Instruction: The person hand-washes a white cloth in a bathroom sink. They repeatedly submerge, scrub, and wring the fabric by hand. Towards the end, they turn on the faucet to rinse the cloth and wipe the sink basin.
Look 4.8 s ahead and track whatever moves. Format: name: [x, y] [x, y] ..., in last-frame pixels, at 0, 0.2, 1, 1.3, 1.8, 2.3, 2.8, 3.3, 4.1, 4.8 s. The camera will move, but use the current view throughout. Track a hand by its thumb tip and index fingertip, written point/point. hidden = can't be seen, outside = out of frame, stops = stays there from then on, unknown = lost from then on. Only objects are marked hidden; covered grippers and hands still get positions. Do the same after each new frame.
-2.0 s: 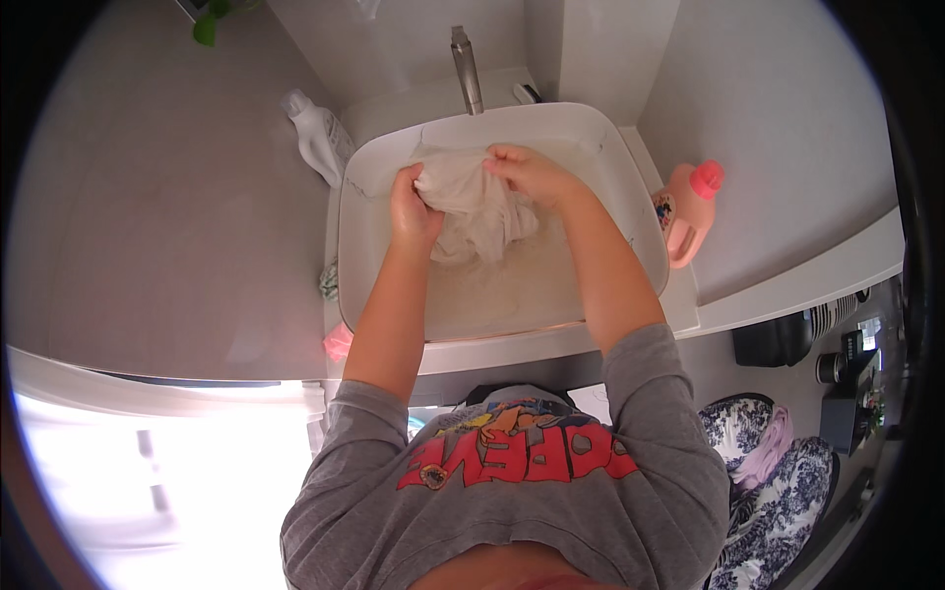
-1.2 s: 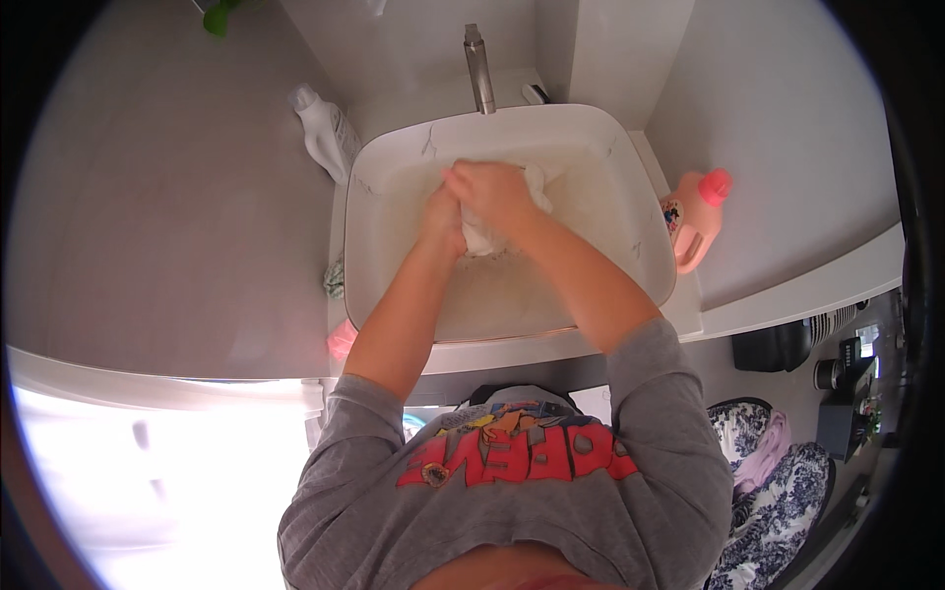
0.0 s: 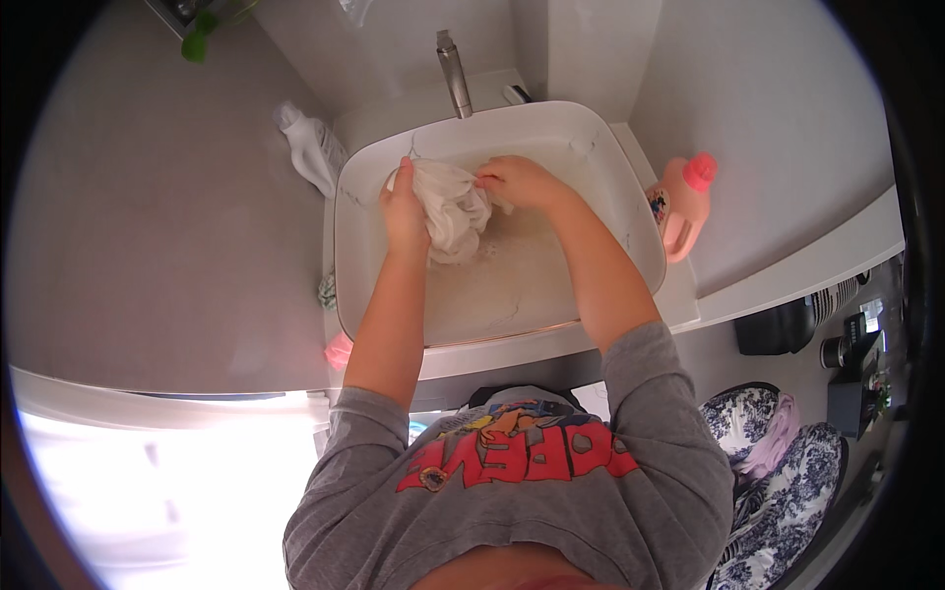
white cloth garment: [452, 209] [448, 201] [476, 219] [470, 240] [468, 231] [457, 208] [476, 216] [477, 250] [468, 238] [445, 228]
left hand: [403, 160]/[414, 162] [395, 159]/[419, 158] [424, 163]/[441, 157] [436, 171]/[455, 174] [424, 166]/[450, 165] [378, 171]/[398, 165] [431, 169]/[419, 159] [432, 174]/[454, 178] [397, 166]/[436, 166] [365, 169]/[384, 178]
right hand: [479, 183]/[479, 179] [485, 152]/[483, 155] [467, 149]/[474, 161] [425, 184]/[443, 186] [452, 171]/[463, 182] [490, 152]/[482, 162] [493, 133]/[478, 146] [433, 191]/[447, 199] [479, 168]/[492, 183] [491, 184]/[485, 187]

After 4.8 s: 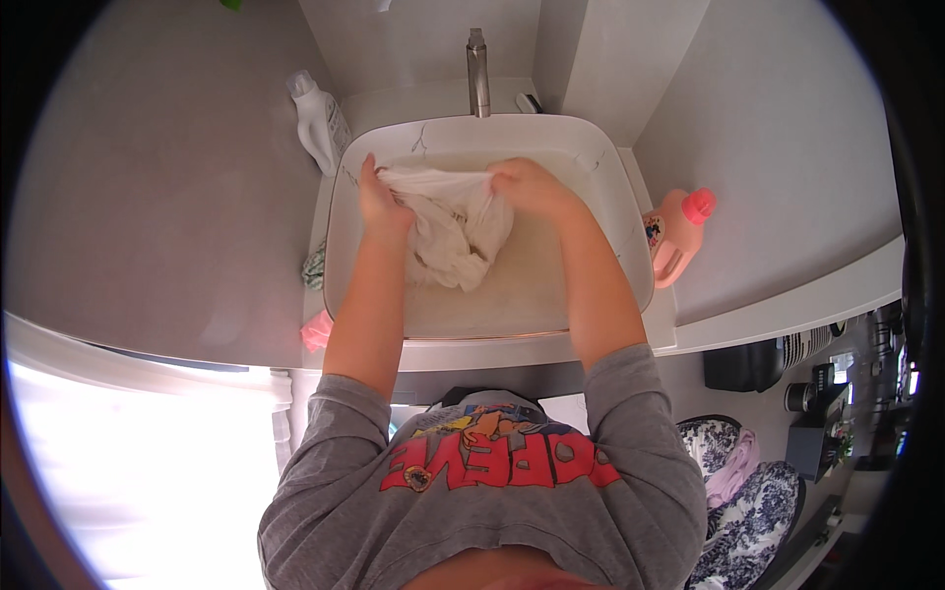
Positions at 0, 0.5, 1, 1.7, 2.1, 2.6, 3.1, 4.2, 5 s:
white cloth garment: [452, 221] [472, 227] [472, 227] [465, 224] [457, 200] [467, 214] [479, 222] [478, 221] [472, 244]
left hand: [372, 151]/[389, 163] [426, 154]/[411, 140] [576, 198]/[598, 231] [437, 185]/[425, 204] [415, 142]/[417, 135] [424, 152]/[426, 140] [445, 157]/[450, 145] [447, 155]/[449, 159] [444, 161]/[466, 168]
right hand: [495, 187]/[488, 188] [533, 129]/[526, 118] [586, 102]/[576, 96] [514, 178]/[523, 178] [505, 162]/[514, 164] [504, 211]/[502, 209] [489, 169]/[481, 154] [479, 165]/[477, 176] [439, 174]/[458, 186]

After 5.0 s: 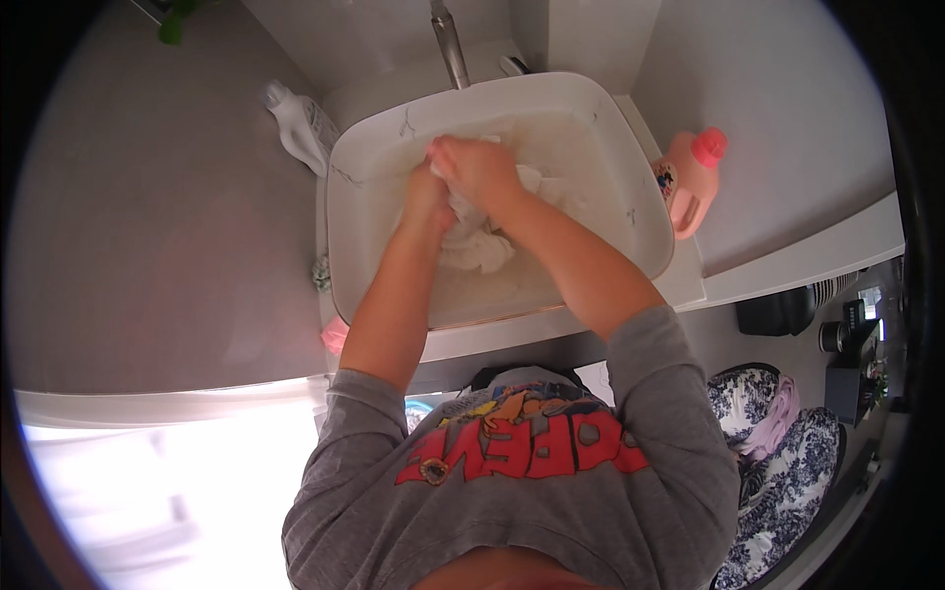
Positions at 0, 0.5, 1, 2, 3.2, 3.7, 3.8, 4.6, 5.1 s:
white cloth garment: [472, 224] [480, 212] [465, 193] [471, 208] [477, 219] [474, 234] [472, 240] [488, 186] [468, 240]
left hand: [433, 141]/[458, 144] [482, 156]/[458, 161] [401, 133]/[424, 133] [434, 131]/[471, 140] [447, 143]/[462, 149] [444, 148]/[460, 150] [437, 150]/[455, 149] [422, 128]/[485, 136] [422, 143]/[444, 137]
right hand: [429, 156]/[452, 164] [465, 132]/[471, 153] [479, 139]/[484, 138] [456, 140]/[481, 151] [445, 135]/[460, 140] [434, 154]/[451, 155] [423, 168]/[441, 166] [503, 91]/[490, 104] [413, 176]/[443, 182]

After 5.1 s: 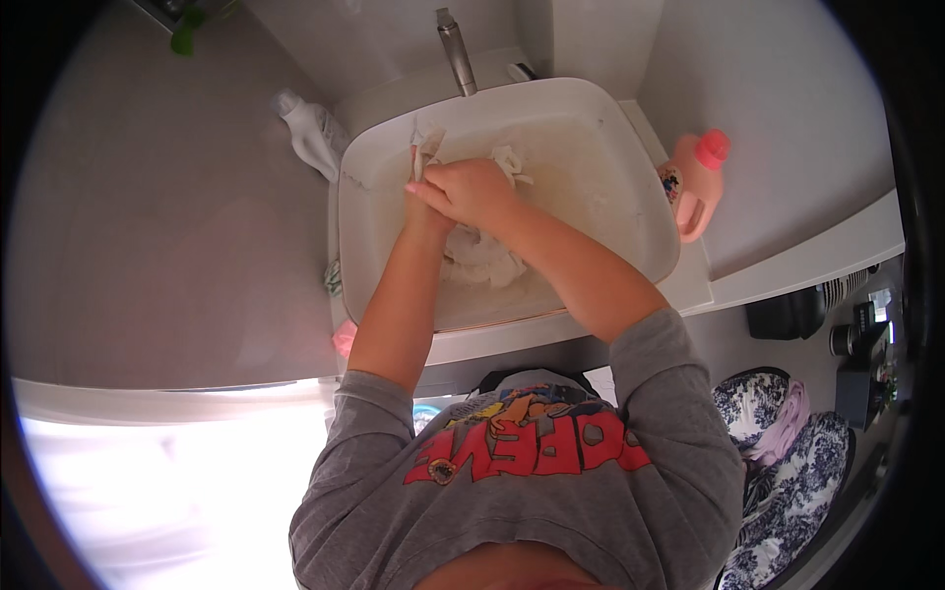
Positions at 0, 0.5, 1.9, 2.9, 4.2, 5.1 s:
white cloth garment: [475, 243] [472, 225] [480, 239] [482, 226] [486, 236] [457, 198]
left hand: [429, 149]/[451, 143] [414, 146]/[440, 141] [424, 142]/[443, 154] [441, 146]/[460, 145] [444, 149]/[461, 154] [349, 151]/[374, 141]
right hand: [420, 181]/[450, 187] [431, 171]/[454, 177] [434, 167]/[459, 175] [447, 141]/[461, 155] [443, 155]/[456, 161] [485, 142]/[489, 141]

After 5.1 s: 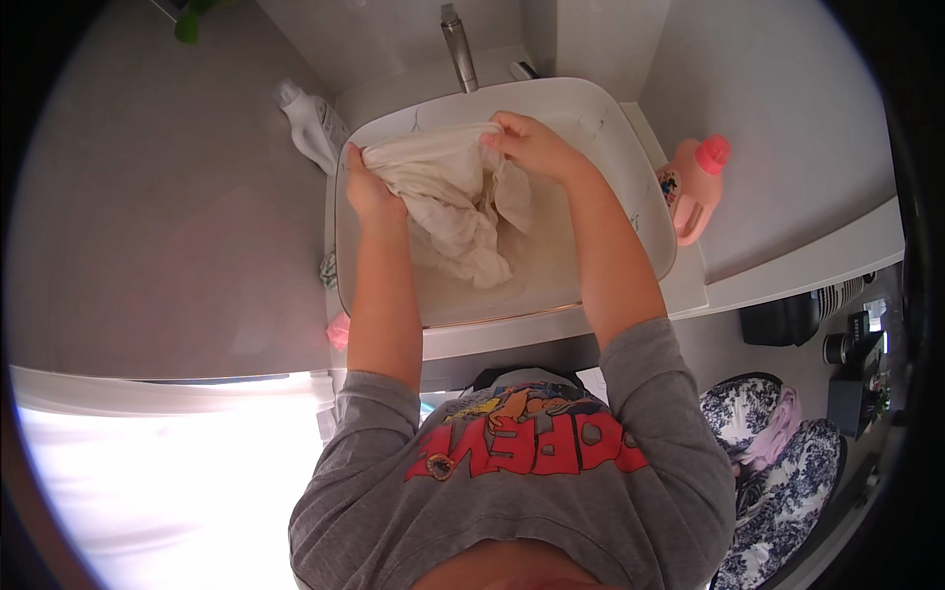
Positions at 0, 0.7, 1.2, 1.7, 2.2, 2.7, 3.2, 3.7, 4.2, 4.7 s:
white cloth garment: [455, 195] [476, 213] [484, 235] [478, 250] [478, 248] [472, 209] [486, 211] [486, 227] [481, 219] [475, 197]
left hand: [348, 145]/[373, 135] [431, 132]/[447, 143] [447, 141]/[469, 146] [441, 145]/[462, 148] [429, 146]/[451, 147] [408, 130]/[428, 136] [459, 142]/[470, 141] [443, 142]/[464, 147] [431, 136]/[453, 141] [414, 131]/[436, 130]
right hand: [484, 140]/[488, 139] [476, 126]/[487, 143] [442, 144]/[462, 158] [430, 170]/[447, 177] [424, 166]/[440, 174] [487, 149]/[487, 157] [485, 123]/[499, 140] [451, 132]/[469, 148] [455, 145]/[465, 156] [511, 103]/[495, 121]

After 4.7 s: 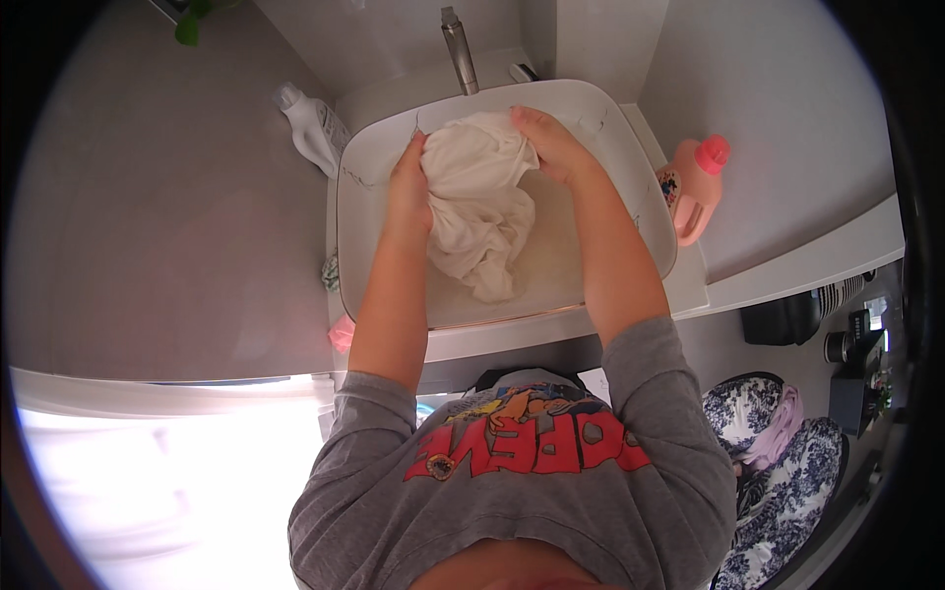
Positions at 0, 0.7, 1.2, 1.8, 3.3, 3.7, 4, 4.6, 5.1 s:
white cloth garment: [477, 199] [488, 219] [486, 249] [493, 222] [487, 250] [485, 241] [472, 222] [479, 199] [492, 212]
left hand: [416, 133]/[437, 133] [433, 147]/[452, 147] [432, 152]/[452, 151] [436, 139]/[455, 145] [441, 152]/[457, 153] [434, 152]/[452, 149] [379, 153]/[393, 140] [350, 155]/[362, 144] [432, 136]/[451, 143]
right hand: [512, 105]/[496, 123] [486, 123]/[489, 144] [427, 168]/[440, 170] [502, 122]/[495, 133] [425, 168]/[445, 173] [437, 154]/[455, 157] [486, 187]/[494, 183] [480, 125]/[468, 136] [472, 137]/[479, 149]

